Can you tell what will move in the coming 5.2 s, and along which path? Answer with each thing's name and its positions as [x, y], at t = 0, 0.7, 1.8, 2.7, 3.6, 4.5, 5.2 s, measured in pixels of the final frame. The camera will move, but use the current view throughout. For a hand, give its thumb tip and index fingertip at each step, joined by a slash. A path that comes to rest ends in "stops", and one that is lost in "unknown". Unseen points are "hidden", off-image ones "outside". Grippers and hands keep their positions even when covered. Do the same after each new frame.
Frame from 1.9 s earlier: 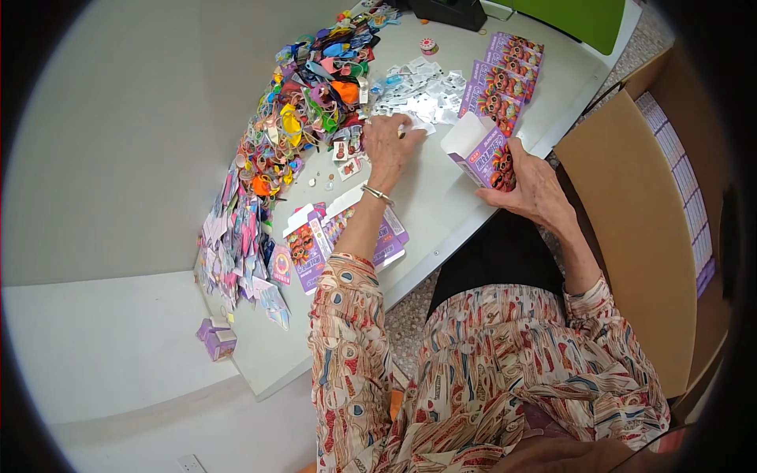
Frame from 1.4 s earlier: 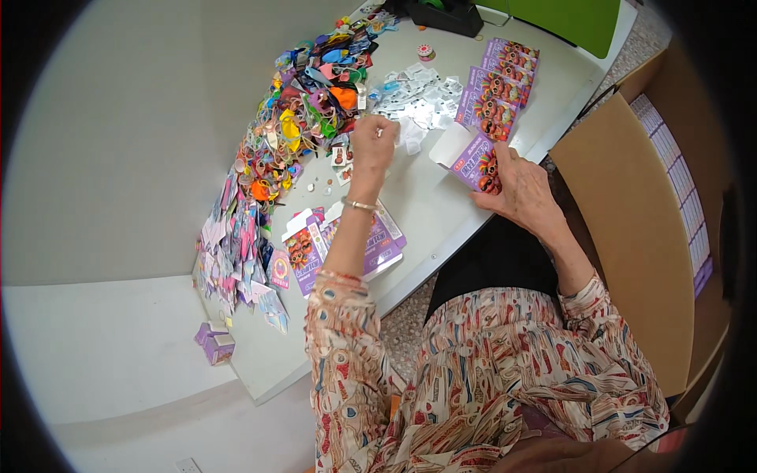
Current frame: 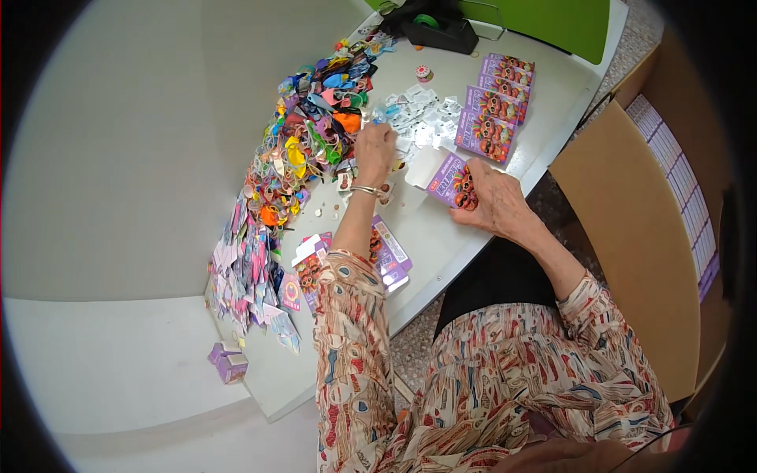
purple printed toy box: [451, 182] [449, 187] [432, 194] [432, 202] [443, 195] stops
dark patterned card packet: hidden hidden [277, 215] [380, 182] [401, 190] hidden hidden
left hand: [394, 132]/[387, 129] [364, 177]/[362, 170] [253, 210]/[250, 205] [358, 172]/[356, 165] [374, 192]/[371, 180] [391, 151]/[398, 147] [357, 120]/[359, 120]
right hand: [458, 208]/[473, 172] [447, 212]/[457, 170] [439, 218]/[450, 177] [441, 227]/[451, 184] [451, 224]/[457, 174] stops

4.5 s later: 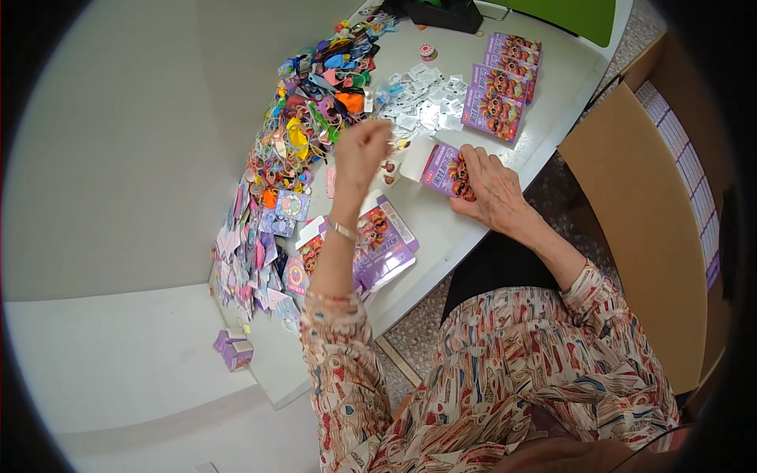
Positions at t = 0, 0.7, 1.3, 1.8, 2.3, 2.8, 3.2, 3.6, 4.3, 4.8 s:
clear bag with blue trinket: hidden [357, 102] [405, 152] [419, 163] hidden hidden hidden hidden hidden hidden
small clear trinket bag: hidden hidden hidden hidden hidden [357, 111] [392, 141] [414, 160] hidden hidden
left hand: [389, 133]/[396, 129] [353, 103]/[355, 103] [399, 151]/[401, 150] [420, 180]/[430, 169] [368, 105]/[372, 108] [350, 103]/[352, 101] [382, 134]/[385, 131] [411, 160]/[409, 150] [436, 187]/[434, 182] [452, 197]/[442, 168]

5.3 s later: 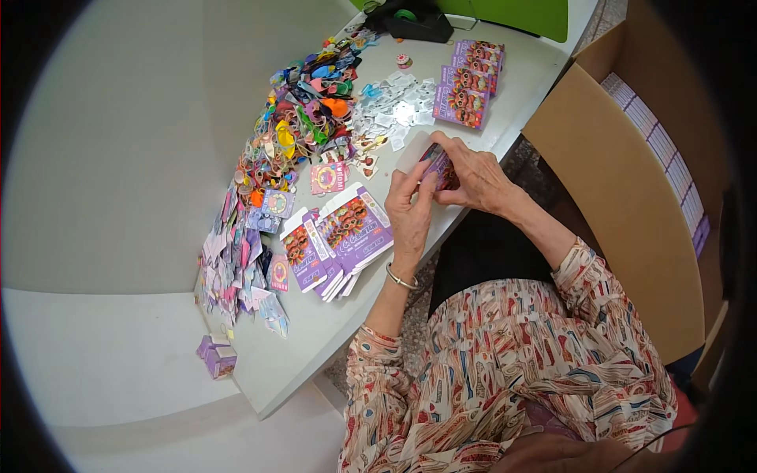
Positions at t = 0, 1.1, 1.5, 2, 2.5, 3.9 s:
purple printed toy box: [439, 167] [437, 178] [440, 176] [443, 149] [465, 140] [465, 140]
purple printed toy box: [354, 225] [354, 225] [354, 225] [354, 225] [361, 230] [428, 204]
left hand: [432, 183]/[419, 159] [418, 170]/[418, 160] [434, 192]/[425, 159] [407, 199]/[377, 167] [382, 228]/[357, 200] [420, 217]/[407, 181]
right hand: [437, 192]/[435, 133] [441, 201]/[435, 149] [436, 197]/[435, 145] [442, 170]/[446, 116] [399, 233]/[401, 190] [424, 235]/[425, 193]

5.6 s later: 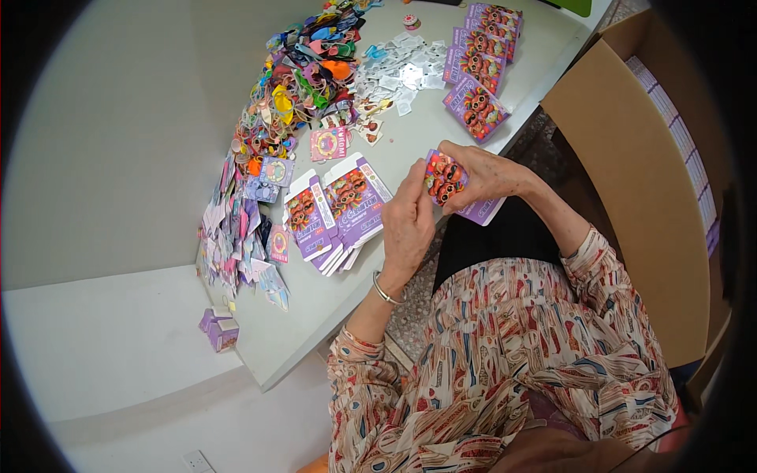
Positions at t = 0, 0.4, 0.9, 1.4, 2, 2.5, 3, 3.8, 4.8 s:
purple printed toy box: [455, 184] [413, 137] [423, 153] [413, 147] [416, 155] [424, 152] [426, 152] [447, 158] [455, 154]
pink bracelet card: [328, 143] [328, 143] [333, 143] [331, 127] [388, 142] hidden hidden hidden hidden
left hand: [420, 188]/[417, 160] [384, 154]/[388, 143] [335, 143]/[306, 138] [303, 124]/[306, 124] [377, 141]/[377, 138] [340, 144]/[333, 141] [323, 134]/[319, 136] [402, 109]/[393, 108] [376, 79]/[372, 80]
right hand: [447, 213]/[441, 165] [442, 187]/[433, 105] [429, 187]/[433, 132] [429, 179]/[433, 132] [437, 186]/[439, 143] [443, 182]/[452, 143] [442, 184]/[452, 145] [456, 193]/[475, 154] [460, 191]/[479, 152]

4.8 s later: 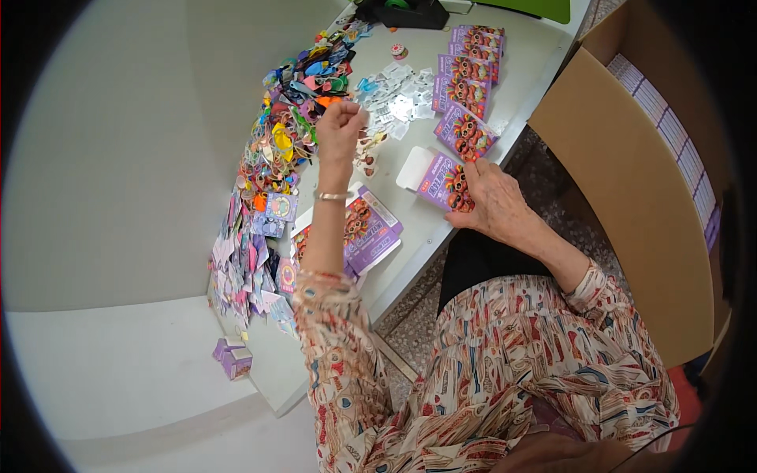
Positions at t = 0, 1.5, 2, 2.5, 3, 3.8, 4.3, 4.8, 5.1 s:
purple printed toy box: [447, 183] [418, 179] [421, 178] [414, 180] [417, 179] [410, 179] stops
left hand: [367, 113]/[364, 114] [339, 172]/[326, 181] [351, 169]/[336, 174] [337, 171]/[329, 174] [346, 146]/[332, 150] [360, 148]/[366, 146] [365, 161]/[368, 150] [331, 184]/[322, 179] [338, 190]/[324, 186]
right hand: [456, 217]/[472, 177] [417, 204]/[427, 146] [423, 203]/[429, 151] [421, 204]/[425, 154] stops

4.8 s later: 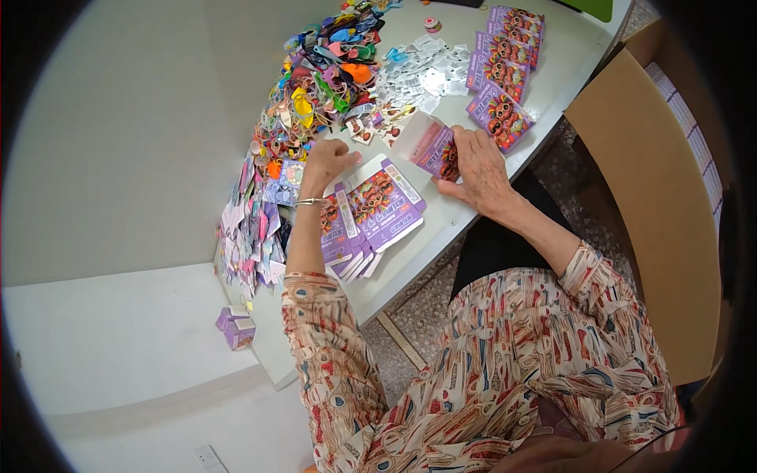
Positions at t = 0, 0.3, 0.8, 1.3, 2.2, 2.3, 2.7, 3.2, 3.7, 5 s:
purple printed toy box: [438, 151] [438, 150] [433, 152] [437, 151] [441, 152] [436, 151] [437, 154] [437, 149] [436, 149] [490, 125]
left hand: [351, 154]/[343, 148] [358, 161]/[344, 156] [398, 129]/[395, 124] [413, 165]/[388, 149] [433, 166]/[428, 147] [430, 156]/[423, 139] [421, 152]/[415, 140] [430, 152]/[428, 138] [426, 150]/[424, 128] [486, 141]/[459, 102]
right hand: [443, 181]/[452, 129] [443, 181]/[454, 130] [441, 182]/[450, 128] [442, 182]/[448, 112] [443, 180]/[447, 114] [441, 180]/[444, 117] [440, 181]/[441, 119] [440, 181]/[447, 112] [436, 184]/[439, 114] [512, 124]/[523, 111]

